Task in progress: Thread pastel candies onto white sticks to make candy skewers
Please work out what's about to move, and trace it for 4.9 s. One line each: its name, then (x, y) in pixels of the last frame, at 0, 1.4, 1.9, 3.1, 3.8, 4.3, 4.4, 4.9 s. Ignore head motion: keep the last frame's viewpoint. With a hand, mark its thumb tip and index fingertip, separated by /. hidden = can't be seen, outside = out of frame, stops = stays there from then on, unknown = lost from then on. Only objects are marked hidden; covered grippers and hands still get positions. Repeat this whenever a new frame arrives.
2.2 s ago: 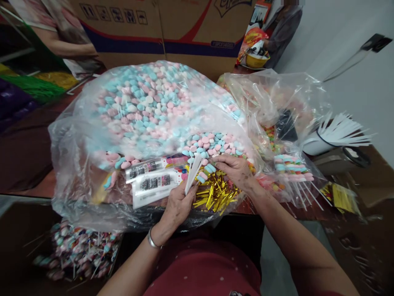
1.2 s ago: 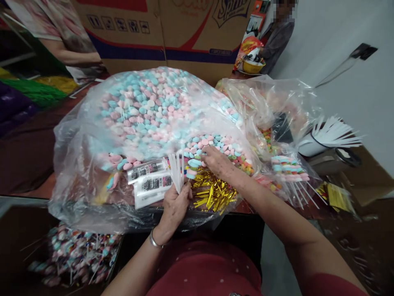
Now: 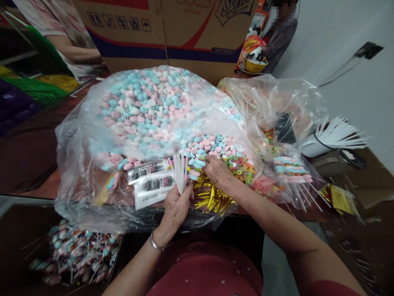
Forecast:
bunch of white sticks: (181, 174) (190, 173) (189, 173) (184, 176) (181, 177) (184, 174) (184, 172) (185, 171)
blue candy skewer: (195, 173) (200, 174) (198, 175) (210, 170) (315, 171) (296, 174) (290, 166) (290, 166)
blue candy: (204, 158) (208, 158) (204, 162) (222, 152) (315, 160) hidden hidden hidden
left hand: (191, 184)/(191, 195) (195, 185)/(195, 192) (194, 184)/(192, 195) (195, 185)/(196, 192) (197, 188)/(194, 186) (196, 185)/(194, 187) (195, 183)/(196, 189) (192, 178)/(197, 185)
right hand: (203, 166)/(198, 165) (211, 160)/(206, 153) (207, 165)/(200, 156) (210, 168)/(214, 151) (314, 174)/(310, 164) (279, 178)/(278, 181) unknown

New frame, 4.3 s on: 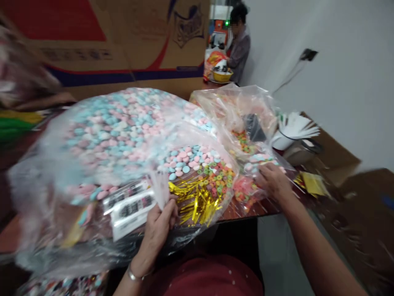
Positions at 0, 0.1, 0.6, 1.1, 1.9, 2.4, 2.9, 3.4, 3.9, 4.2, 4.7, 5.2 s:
bunch of white sticks: (161, 190) (160, 188) (160, 187) (151, 194) (150, 190) (152, 191) (151, 191) (154, 190) (155, 189) (156, 190) (157, 190) (162, 191)
blue candy skewer: (266, 167) (260, 160) (260, 160) (260, 160) (260, 160) (260, 160) (260, 160) (260, 160) hidden hidden hidden hidden
white stick for pink candy skewer: hidden hidden hidden hidden (162, 185) (166, 186) (167, 186) (169, 187) (169, 187) (170, 186) (171, 186) (175, 184)
left hand: (174, 199)/(175, 200) (173, 197)/(176, 202) (166, 193)/(175, 198) (170, 194)/(178, 198) (166, 196)/(169, 198) (167, 197)/(171, 201) (169, 198)/(171, 208) (168, 198)/(172, 206) (169, 198)/(174, 206) (170, 198)/(174, 202) (170, 198)/(174, 209) (172, 196)/(175, 211)

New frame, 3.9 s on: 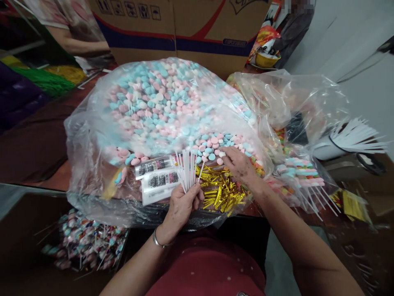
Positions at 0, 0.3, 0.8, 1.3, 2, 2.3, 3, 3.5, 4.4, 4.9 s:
bunch of white sticks: (187, 171) (187, 171) (189, 172) (193, 174) (198, 173) stops
white stick for pink candy skewer: (201, 172) (202, 171) (202, 171) (206, 171) (210, 170) stops
pink candy: hidden hidden (217, 163) (219, 161) (223, 154) (221, 153) (217, 155) (219, 154) (220, 156) (218, 159)
right hand: (223, 156)/(216, 153) (222, 159)/(218, 158) (219, 163)/(217, 164) (222, 161)/(219, 164) (220, 154)/(220, 151) (219, 152)/(221, 149) (219, 158)/(215, 151) (220, 156)/(215, 149) (223, 155)/(217, 149) (222, 162)/(215, 155)

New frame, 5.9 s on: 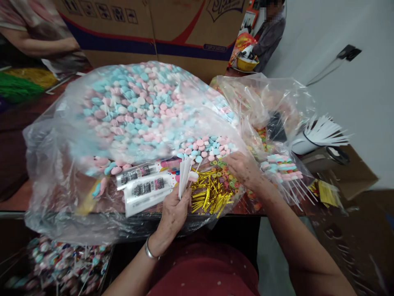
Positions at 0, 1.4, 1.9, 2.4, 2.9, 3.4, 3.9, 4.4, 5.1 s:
bunch of white sticks: (184, 177) (195, 179) (193, 177) (193, 177) (189, 177) (173, 180) (174, 178) stops
white stick for pink candy skewer: (191, 180) (201, 178) (199, 177) (200, 178) (197, 177) (185, 176) (185, 174) stops
pink candy: (193, 176) (201, 178) (199, 176) (201, 177) (197, 177) (185, 174) stops
left hand: (190, 189)/(189, 198) (194, 191)/(200, 193) (193, 190)/(198, 192) (193, 191)/(195, 199) (192, 191)/(190, 203) (185, 188)/(187, 199) (186, 187)/(187, 192) (185, 187)/(186, 198) (186, 187)/(187, 198)
right hand: (227, 163)/(219, 162) (211, 161)/(212, 158) (212, 167)/(205, 162) (214, 166)/(209, 163) (214, 166)/(207, 157) (208, 157)/(204, 154) (203, 160)/(200, 160) (204, 162)/(201, 162) (203, 166)/(199, 165)

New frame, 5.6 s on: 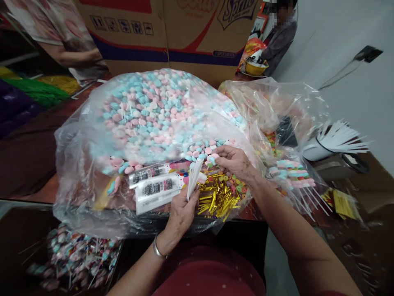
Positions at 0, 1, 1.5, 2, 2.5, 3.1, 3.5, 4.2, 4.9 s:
pink candy: (214, 156) (212, 161) (207, 164) (202, 174) (201, 169) (200, 169) (201, 169) (209, 172) (209, 173)
right hand: (213, 158)/(213, 156) (214, 163)/(207, 158) (212, 167)/(201, 162) (204, 178)/(193, 172) (229, 162)/(227, 165) (230, 160)/(228, 163) (221, 171)/(220, 175) (217, 163)/(219, 161) (213, 169)/(208, 167)

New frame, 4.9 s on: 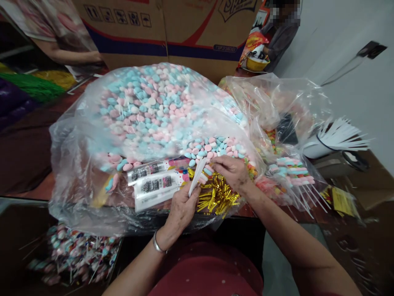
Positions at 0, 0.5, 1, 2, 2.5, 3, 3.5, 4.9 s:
bunch of white sticks: (197, 176) (195, 176) (185, 173) (187, 175) (187, 175) (190, 175) (197, 175) (198, 175)
white stick for pink candy skewer: (204, 178) (201, 179) (196, 174) (197, 175) (197, 175) (199, 175) (204, 177) (203, 177)
pink candy: (203, 178) (201, 181) (195, 176) (196, 176) (196, 176) (197, 177) (202, 179) (202, 179)
pink candy: (208, 170) (204, 174) (198, 168) (199, 168) (199, 168) (201, 169) (207, 171) (207, 171)
orange gummy ring: (212, 164) (206, 170) (200, 162) (201, 162) (201, 162) (203, 163) (211, 165) (210, 165)
right hand: (212, 166)/(207, 164) (211, 175)/(199, 169) (209, 162)/(206, 162) (219, 158)/(216, 160) (217, 161)/(215, 161) (218, 161)/(214, 160) (217, 154)/(217, 152) (218, 158)/(211, 152)

